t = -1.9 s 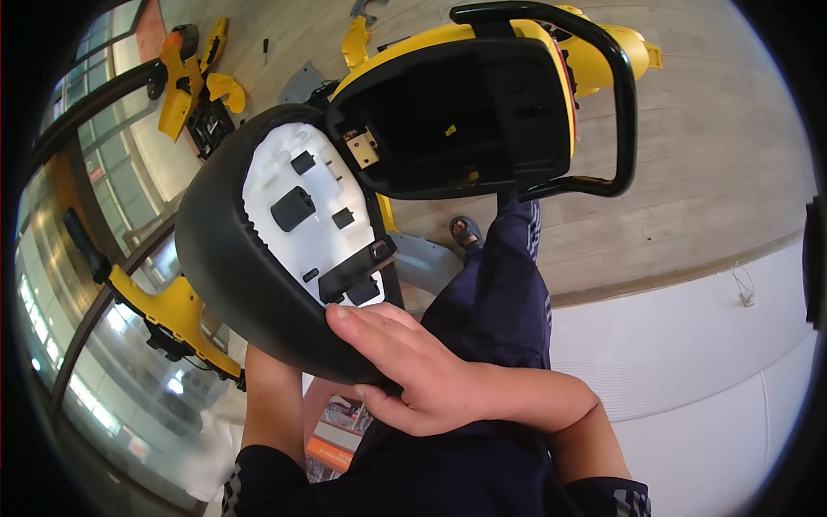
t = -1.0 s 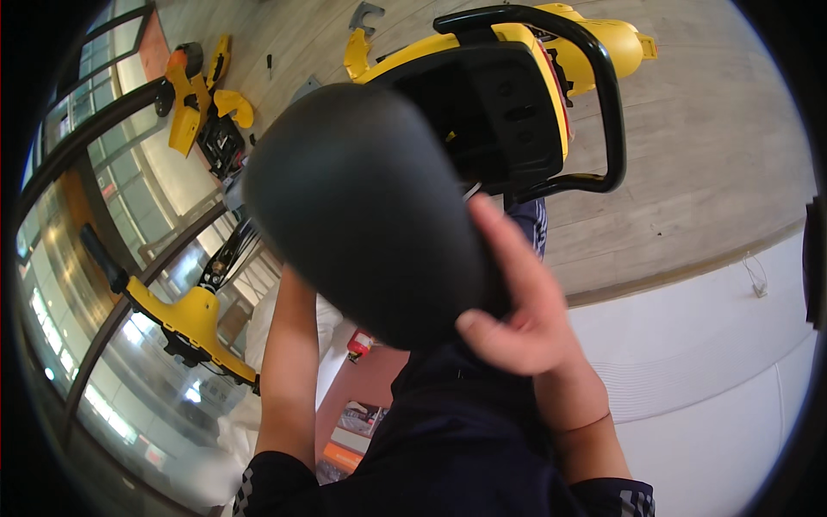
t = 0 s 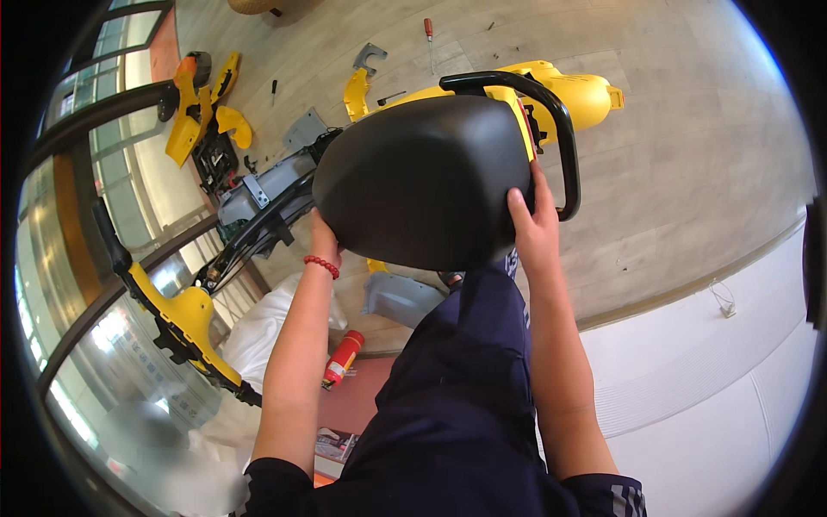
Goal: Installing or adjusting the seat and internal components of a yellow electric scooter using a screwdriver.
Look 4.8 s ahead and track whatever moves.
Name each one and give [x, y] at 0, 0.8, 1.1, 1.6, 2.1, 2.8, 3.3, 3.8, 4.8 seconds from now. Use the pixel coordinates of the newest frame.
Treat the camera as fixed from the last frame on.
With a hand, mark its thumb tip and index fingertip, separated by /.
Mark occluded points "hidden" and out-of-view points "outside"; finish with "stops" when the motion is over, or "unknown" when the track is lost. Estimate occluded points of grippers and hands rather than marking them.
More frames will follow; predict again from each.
black scooter seat with white underside: [424, 184] [280, 252] [267, 266] [254, 269] [253, 272] [269, 269] [268, 267] [267, 266] [297, 237]
left hand: [314, 204]/[335, 206] [244, 286]/[264, 272] [219, 310]/[247, 290] [248, 326]/[227, 293] [303, 347]/[230, 323] [290, 364]/[230, 329] unknown
right hand: [516, 189]/[533, 164] [273, 338]/[275, 308] [247, 349]/[247, 319] [248, 337]/[252, 309] [263, 340]/[259, 313] [367, 219]/[357, 199] [361, 209]/[361, 203] [360, 209]/[361, 206] [356, 213]/[358, 207]

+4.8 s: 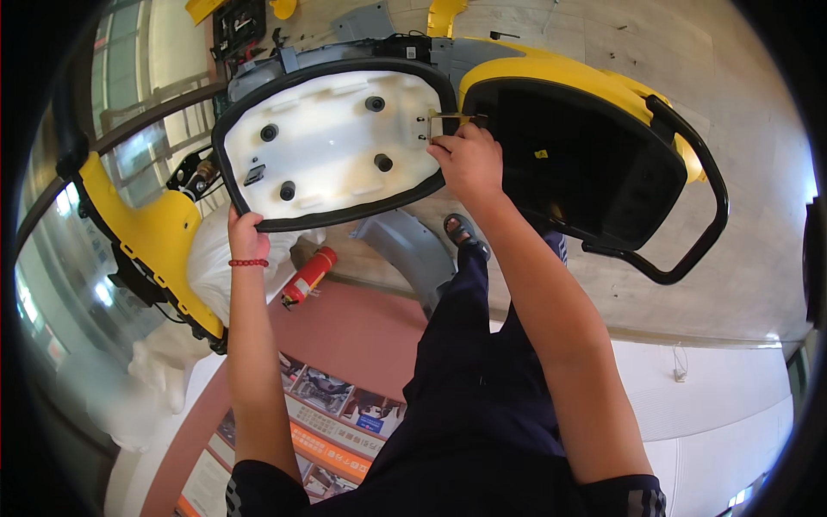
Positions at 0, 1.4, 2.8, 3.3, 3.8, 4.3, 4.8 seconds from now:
black scooter seat with white underside: [331, 145] [312, 137] [322, 147] [337, 167] [323, 161] [320, 189] [342, 173]
left hand: [258, 216]/[249, 188] [230, 215]/[220, 179] [288, 317]/[202, 265] [302, 303]/[231, 258] [259, 273]/[204, 223] [349, 355]/[225, 303] [286, 222]/[192, 141]
right hand: [434, 151]/[438, 144] [429, 147]/[433, 144] [430, 145]/[436, 145] [426, 142]/[433, 141] [416, 204]/[414, 204] [406, 180]/[413, 163] [406, 186]/[408, 174]

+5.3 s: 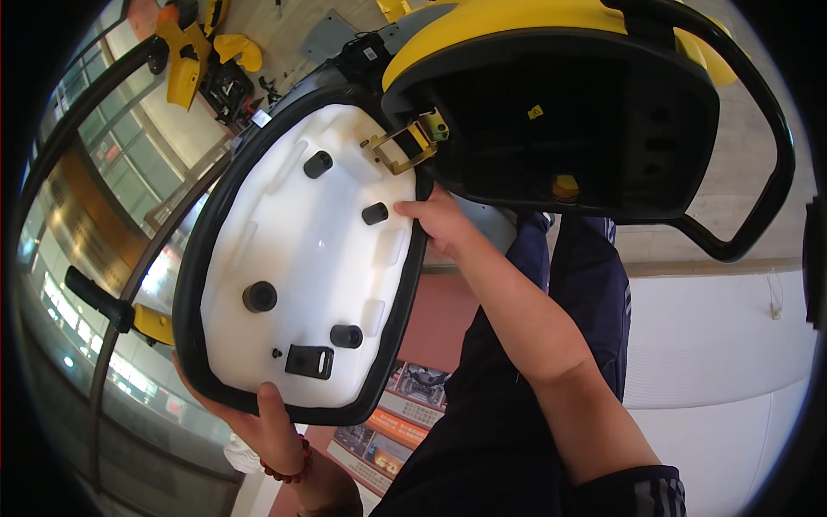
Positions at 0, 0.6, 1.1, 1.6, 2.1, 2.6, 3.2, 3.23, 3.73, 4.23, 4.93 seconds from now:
black scooter seat with white underside: [304, 258] [309, 278] [320, 302] [308, 285] [245, 299] [294, 275] [299, 270] [298, 270] [300, 280] [291, 278] [267, 299]
left hand: [262, 386]/[185, 355] [316, 410]/[202, 379] [366, 426]/[211, 399] [316, 406]/[188, 365] [268, 397]/[148, 326] [281, 401]/[155, 325] [280, 400]/[159, 327] [280, 400]/[162, 329] [301, 421]/[167, 360] [272, 394]/[176, 338] [280, 406]/[180, 339]
right hand: [396, 206]/[398, 186] [403, 213]/[405, 184] [415, 213]/[409, 190] [419, 211]/[424, 205] [395, 165]/[391, 144] [406, 173]/[408, 170] [404, 197]/[402, 187] [402, 196]/[401, 184] [412, 196]/[409, 177] [408, 178]/[413, 163] [400, 164]/[400, 147]

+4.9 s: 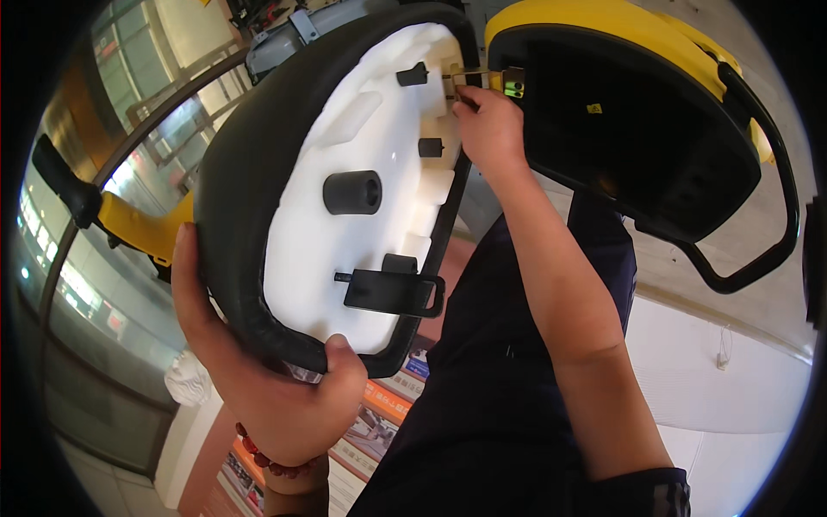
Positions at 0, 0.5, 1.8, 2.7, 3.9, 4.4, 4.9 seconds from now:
black scooter seat with white underside: [333, 196] [267, 214] [235, 247] [287, 203] [318, 194] [357, 179] [350, 176]
left hand: [309, 346]/[180, 235] [283, 331]/[157, 174] [302, 318]/[174, 232] [318, 332]/[188, 226] [329, 327]/[205, 225] [291, 322]/[179, 216] [291, 332]/[170, 241]
right hand: [458, 104]/[461, 89] [466, 107]/[468, 94] [463, 103]/[467, 90] [463, 110]/[463, 92] [454, 96]/[454, 82] [462, 131]/[463, 112] [456, 141]/[442, 142]

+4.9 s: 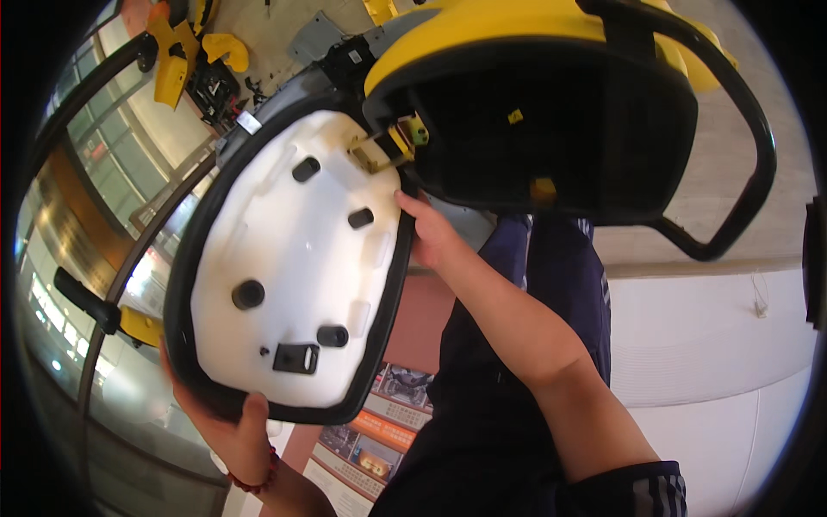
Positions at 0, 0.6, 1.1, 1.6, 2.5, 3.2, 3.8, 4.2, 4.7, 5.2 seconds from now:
black scooter seat with white underside: [292, 265] [292, 253] [310, 266] [282, 269] [293, 265] [296, 258] [302, 280] [305, 323] [315, 367] [739, 268]
left hand: [252, 393]/[168, 339] [197, 180]/[213, 150] [229, 217]/[239, 146] [333, 155]/[329, 105] [308, 145]/[329, 112] [333, 158]/[324, 125] [308, 179]/[324, 158] [250, 223]/[267, 170] [206, 372]/[217, 329] [368, 207]/[376, 186]
right hand: [395, 198]/[389, 200] [385, 221]/[380, 203] [389, 219]/[381, 212] [379, 226]/[372, 217] [388, 225]/[383, 205] [382, 225]/[378, 206] [387, 236]/[390, 210] [389, 259]/[386, 234] [419, 287]/[418, 248] [773, 352]/[767, 315]

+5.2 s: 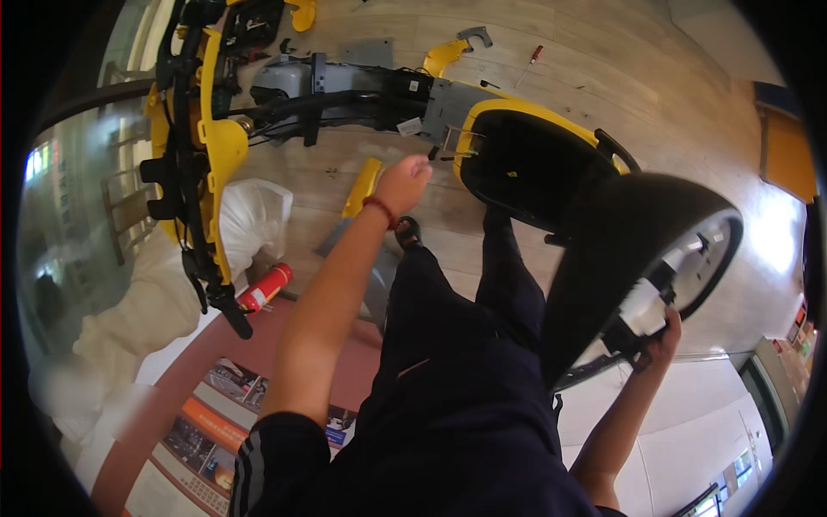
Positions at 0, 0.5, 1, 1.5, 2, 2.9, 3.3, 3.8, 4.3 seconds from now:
black scooter seat with white underside: [633, 271] [674, 315] [685, 303] [676, 281] [676, 291] [656, 315] [647, 336] [634, 342] [672, 285]
brass seat hinge bracket: [455, 143] [455, 144] [460, 143] [472, 145] stops
left hand: [430, 168]/[429, 164] [446, 146]/[438, 144] [437, 149]/[430, 147] [415, 222]/[406, 218] [421, 278]/[422, 287] [422, 332]/[421, 336] [444, 311]/[443, 311] [484, 313]/[480, 307] [462, 331]/[460, 329]
right hand: [665, 308]/[655, 295] [685, 358]/[682, 346] [692, 353]/[688, 343] [683, 339]/[682, 330] [673, 354]/[672, 348] [659, 374]/[660, 365] [644, 386]/[642, 378] [635, 380]/[633, 372] [674, 337]/[670, 330]

